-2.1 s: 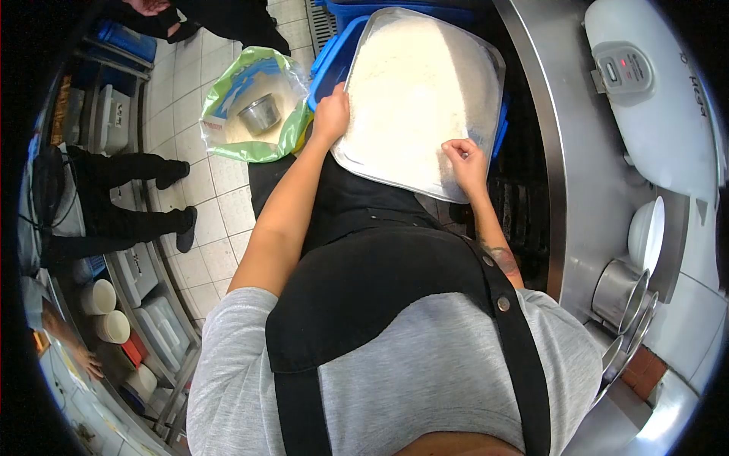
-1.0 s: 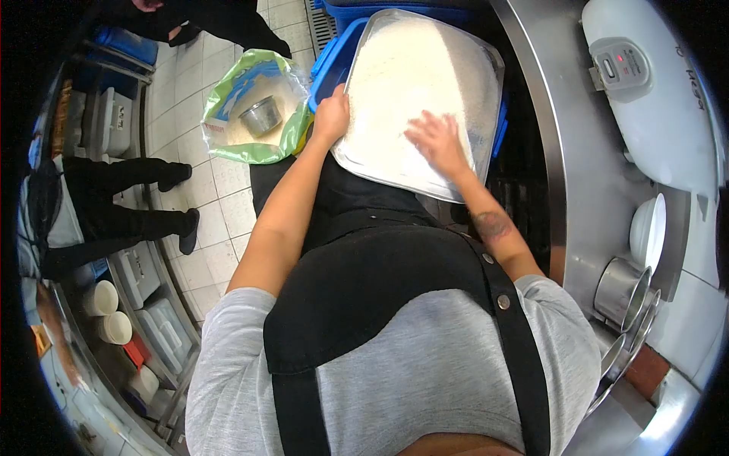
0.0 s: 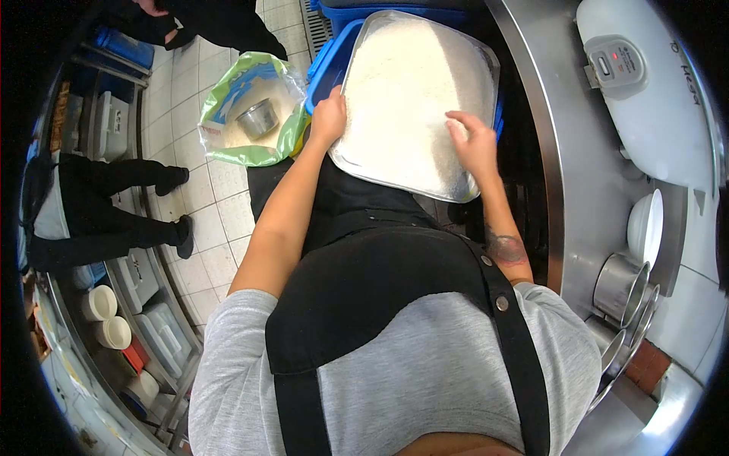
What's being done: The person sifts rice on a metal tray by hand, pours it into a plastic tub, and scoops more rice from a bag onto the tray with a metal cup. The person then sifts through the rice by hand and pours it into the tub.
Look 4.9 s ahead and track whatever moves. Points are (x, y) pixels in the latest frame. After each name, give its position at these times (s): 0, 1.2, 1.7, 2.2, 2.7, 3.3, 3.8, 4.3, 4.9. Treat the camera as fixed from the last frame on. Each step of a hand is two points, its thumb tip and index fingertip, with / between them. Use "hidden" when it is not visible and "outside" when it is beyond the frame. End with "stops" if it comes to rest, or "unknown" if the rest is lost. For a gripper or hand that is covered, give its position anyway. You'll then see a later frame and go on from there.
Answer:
right hand: (451, 125)/(451, 115) (439, 130)/(452, 108) (419, 109)/(440, 93) (447, 133)/(440, 118) (443, 104)/(456, 94) (422, 76)/(421, 63) (435, 114)/(429, 100) (445, 84)/(459, 74) (432, 56)/(433, 48)

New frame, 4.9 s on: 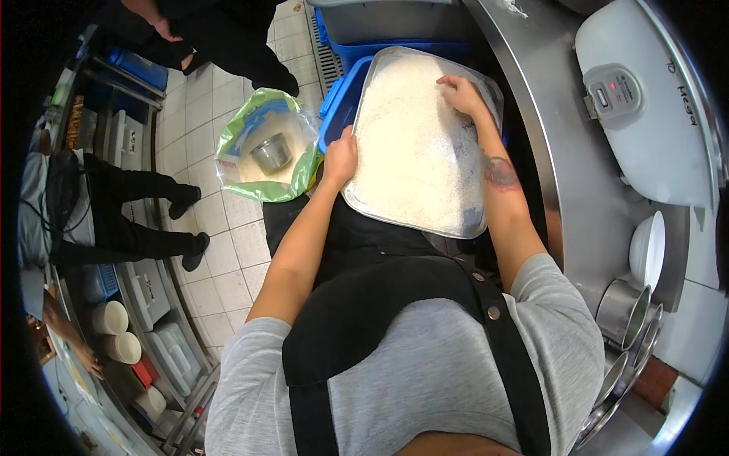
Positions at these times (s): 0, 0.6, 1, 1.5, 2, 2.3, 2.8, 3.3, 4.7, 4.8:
right hand: (438, 94)/(439, 85) (447, 119)/(445, 109) (416, 190)/(414, 176) (458, 135)/(458, 125) (472, 111)/(472, 109) (411, 99)/(407, 93) (426, 99)/(428, 92) (454, 126)/(445, 113) (462, 130)/(459, 118) (446, 153)/(448, 143)

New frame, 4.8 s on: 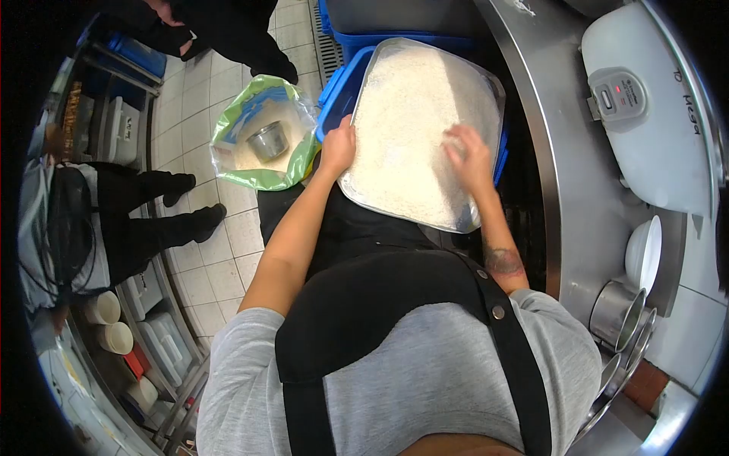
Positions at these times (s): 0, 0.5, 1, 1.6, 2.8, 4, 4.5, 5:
right hand: (446, 146)/(449, 136) (421, 131)/(417, 122) (434, 167)/(430, 157) (454, 137)/(445, 119) (468, 156)/(466, 148) (423, 161)/(429, 144) (475, 118)/(478, 101) (426, 164)/(426, 146)

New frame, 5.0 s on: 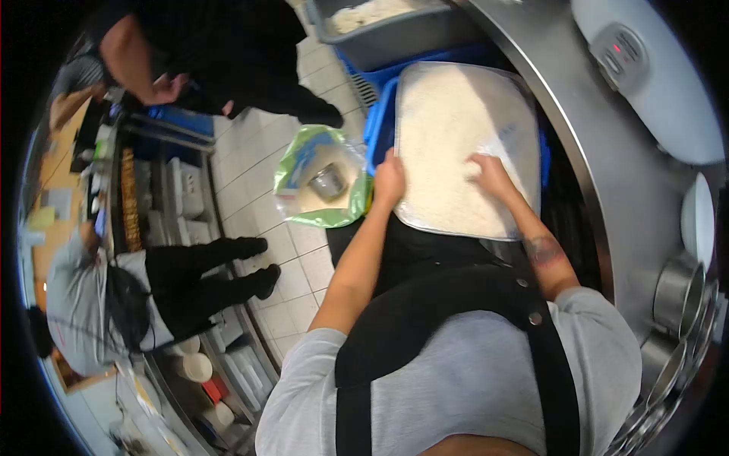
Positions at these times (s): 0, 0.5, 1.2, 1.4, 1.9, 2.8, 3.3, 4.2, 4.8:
right hand: (473, 179)/(468, 162) (459, 122)/(465, 101) (493, 92)/(494, 79) (480, 101)/(493, 83) (475, 106)/(462, 93) (464, 108)/(452, 96) (414, 98)/(418, 81) (462, 155)/(460, 136) (463, 128)/(461, 117)

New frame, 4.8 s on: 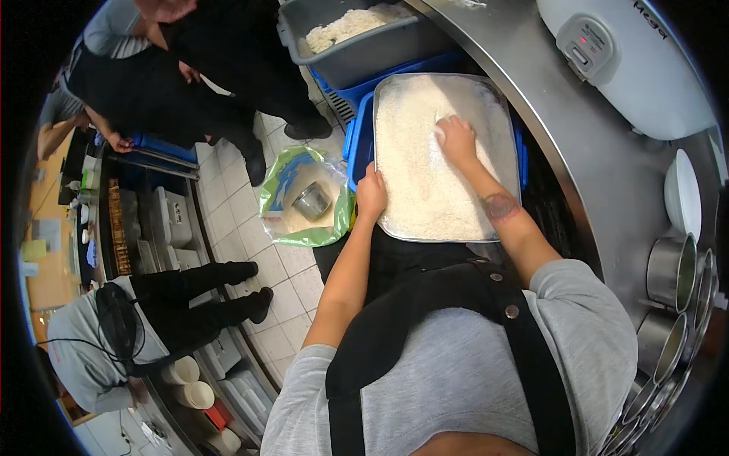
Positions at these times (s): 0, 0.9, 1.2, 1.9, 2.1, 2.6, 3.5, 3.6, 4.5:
right hand: (439, 136)/(436, 125) (444, 133)/(444, 119) (394, 174)/(384, 155) (465, 128)/(454, 117) (460, 106)/(451, 96) (425, 217)/(415, 200) (458, 159)/(448, 146) (460, 150)/(448, 135) (427, 149)/(435, 131)

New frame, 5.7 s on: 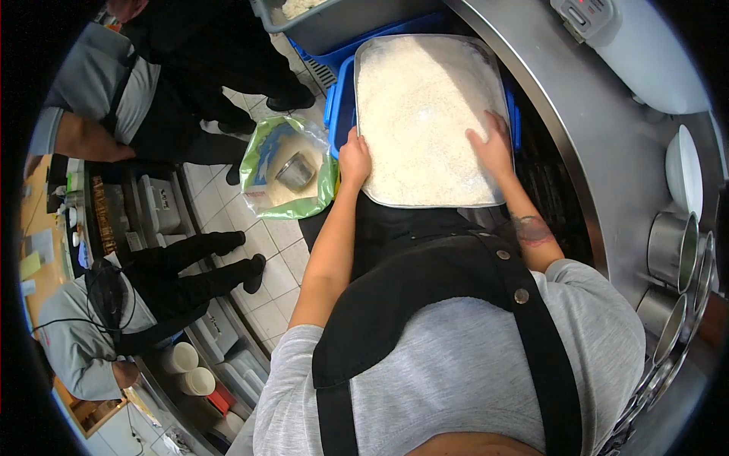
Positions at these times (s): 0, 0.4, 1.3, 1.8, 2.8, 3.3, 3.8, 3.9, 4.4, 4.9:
right hand: (471, 131)/(485, 112) (438, 143)/(428, 129) (449, 115)/(431, 102) (403, 143)/(398, 131) (472, 111)/(457, 96) (455, 142)/(453, 129) (431, 132)/(424, 121) (433, 119)/(430, 107) (463, 137)/(454, 126) (460, 128)/(438, 103)

